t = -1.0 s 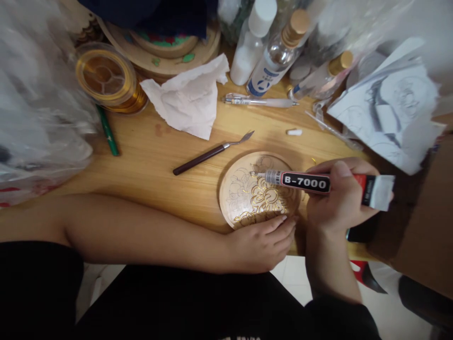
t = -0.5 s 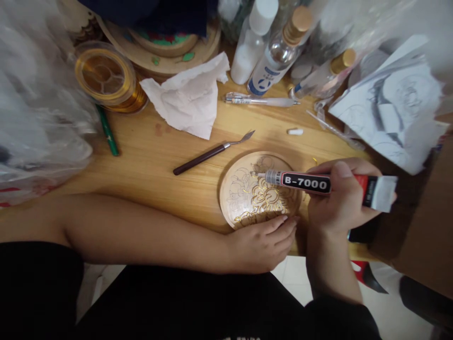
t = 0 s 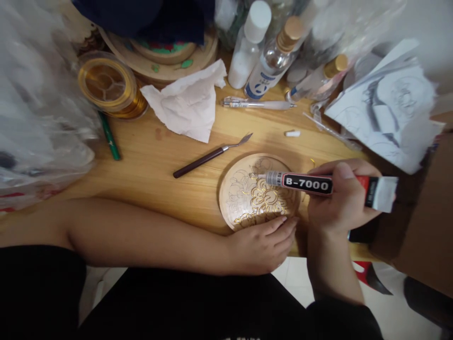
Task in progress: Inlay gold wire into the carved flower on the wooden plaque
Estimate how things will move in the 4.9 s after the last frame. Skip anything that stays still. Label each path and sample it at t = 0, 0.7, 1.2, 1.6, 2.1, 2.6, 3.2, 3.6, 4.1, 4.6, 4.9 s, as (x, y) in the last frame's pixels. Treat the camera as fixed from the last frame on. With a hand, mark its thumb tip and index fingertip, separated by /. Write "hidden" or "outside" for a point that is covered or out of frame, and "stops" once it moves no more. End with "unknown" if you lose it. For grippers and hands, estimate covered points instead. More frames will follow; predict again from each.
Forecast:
B-7000 glue tube: (327, 186) (373, 168) (390, 166) (413, 171) (431, 174) (429, 173) (436, 175) outside (427, 171) (307, 137) (305, 137)
small white glue cap: (292, 134) (292, 134) (346, 134) outside outside outside outside outside (365, 141) (285, 122) (264, 118)
left hand: (286, 253)/(294, 236) (314, 226)/(294, 229) (305, 135)/(302, 145) unknown
right hand: (334, 166)/(320, 177) (428, 144)/(408, 157) outside outside outside outside outside outside outside outside/(410, 148) (433, 147)/(392, 155)

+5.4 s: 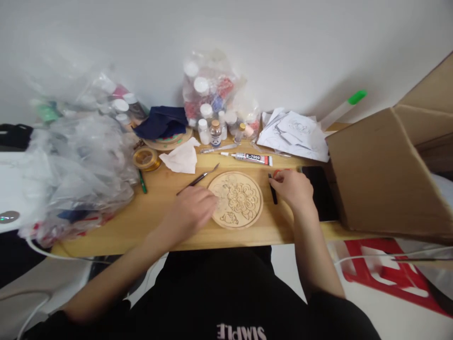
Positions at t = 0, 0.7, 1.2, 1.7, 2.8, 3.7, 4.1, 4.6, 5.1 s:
black tweezers: (273, 189) (292, 216) (276, 189) (232, 165) (232, 193) (231, 191) stops
left hand: (216, 205)/(218, 206) (254, 244)/(266, 232) (258, 237)/(267, 218) (259, 234)/(265, 216) (259, 232)/(266, 224) stops
right hand: (270, 182)/(272, 187) (295, 205)/(295, 209) (280, 183)/(281, 179) (257, 170)/(230, 161) (226, 198)/(223, 196) (224, 196)/(218, 191) (224, 196)/(218, 193) (223, 194)/(222, 192) (224, 194)/(223, 192)

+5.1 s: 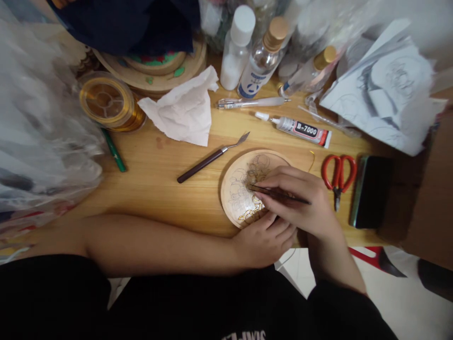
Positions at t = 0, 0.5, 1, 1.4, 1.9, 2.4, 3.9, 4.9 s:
black tweezers: (279, 194) (283, 193) (279, 191) (283, 187) (285, 183) (287, 177) (289, 178) (287, 174)
right hand: (259, 194)/(257, 191) (261, 193)/(259, 190) (258, 193)/(258, 187) (259, 187)/(260, 185) (259, 185)/(260, 182) (263, 177)/(260, 174) (265, 178)/(264, 175) (266, 172)/(261, 165)

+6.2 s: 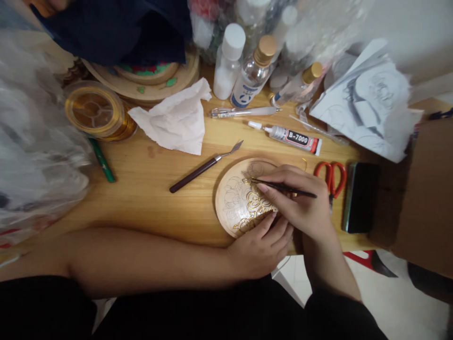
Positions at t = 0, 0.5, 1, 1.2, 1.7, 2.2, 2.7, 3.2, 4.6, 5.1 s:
black tweezers: (283, 187) (283, 185) (280, 188) (280, 189) (280, 189) (281, 189) (287, 186) (317, 178) (295, 187) (295, 186)
left hand: (287, 251)/(293, 231) (287, 251)/(293, 231) (285, 252)/(291, 231) (286, 252)/(292, 231) (286, 252)/(291, 232) (288, 251)/(291, 231) (288, 252)/(292, 231) (297, 264)/(300, 234) (254, 220)/(245, 182) (251, 217)/(245, 180)
right hand: (259, 186)/(257, 182) (260, 183)/(256, 177) (258, 185)/(254, 183) (258, 186)/(254, 184) (258, 187)/(255, 184) (259, 187)/(256, 183) (263, 184)/(262, 182) (287, 172)/(287, 172) (271, 184)/(269, 183) (271, 184)/(268, 180)

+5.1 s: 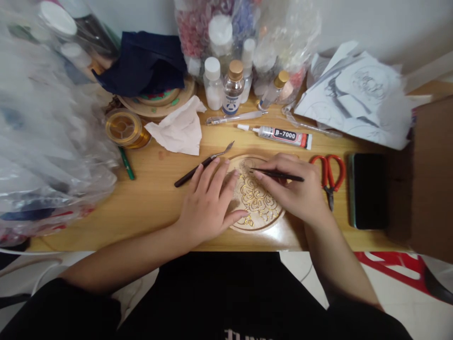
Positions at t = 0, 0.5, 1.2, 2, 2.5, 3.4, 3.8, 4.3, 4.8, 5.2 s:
black tweezers: (277, 174) (276, 175) (265, 179) (264, 179) (274, 173) (277, 171) stops
right hand: (256, 173)/(253, 171) (255, 174)/(253, 173) (246, 182)/(244, 179) (245, 181)/(244, 179) (252, 173)/(249, 169) (255, 171)/(251, 167) stops

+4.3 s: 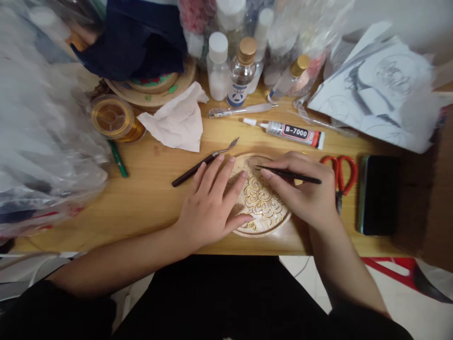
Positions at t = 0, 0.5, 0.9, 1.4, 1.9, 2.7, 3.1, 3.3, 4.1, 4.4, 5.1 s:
black tweezers: (289, 174) (291, 173) (291, 173) (291, 172) (307, 164) (344, 153) (352, 148) (344, 150) (346, 149) (345, 151) (343, 153)
round wooden flower plaque: (256, 195) (256, 195) (256, 195) (256, 195) (257, 196) (250, 202) (255, 204) stops
left hand: (249, 213)/(245, 176) (250, 211)/(242, 175) (254, 216)/(246, 171) (253, 222)/(251, 192) (227, 181)/(232, 149) (249, 157)/(262, 155) (255, 194)/(263, 172) (257, 210)/(266, 177) (253, 191)/(252, 195) (252, 192)/(255, 191) (252, 190)/(254, 192)
right hand: (263, 172)/(259, 168) (264, 172)/(260, 168) (264, 172)/(262, 169) (266, 171)/(264, 168) (280, 161)/(278, 161) (321, 144)/(311, 148) (329, 135)/(317, 144) (317, 136)/(310, 145) (312, 137)/(313, 144) stops

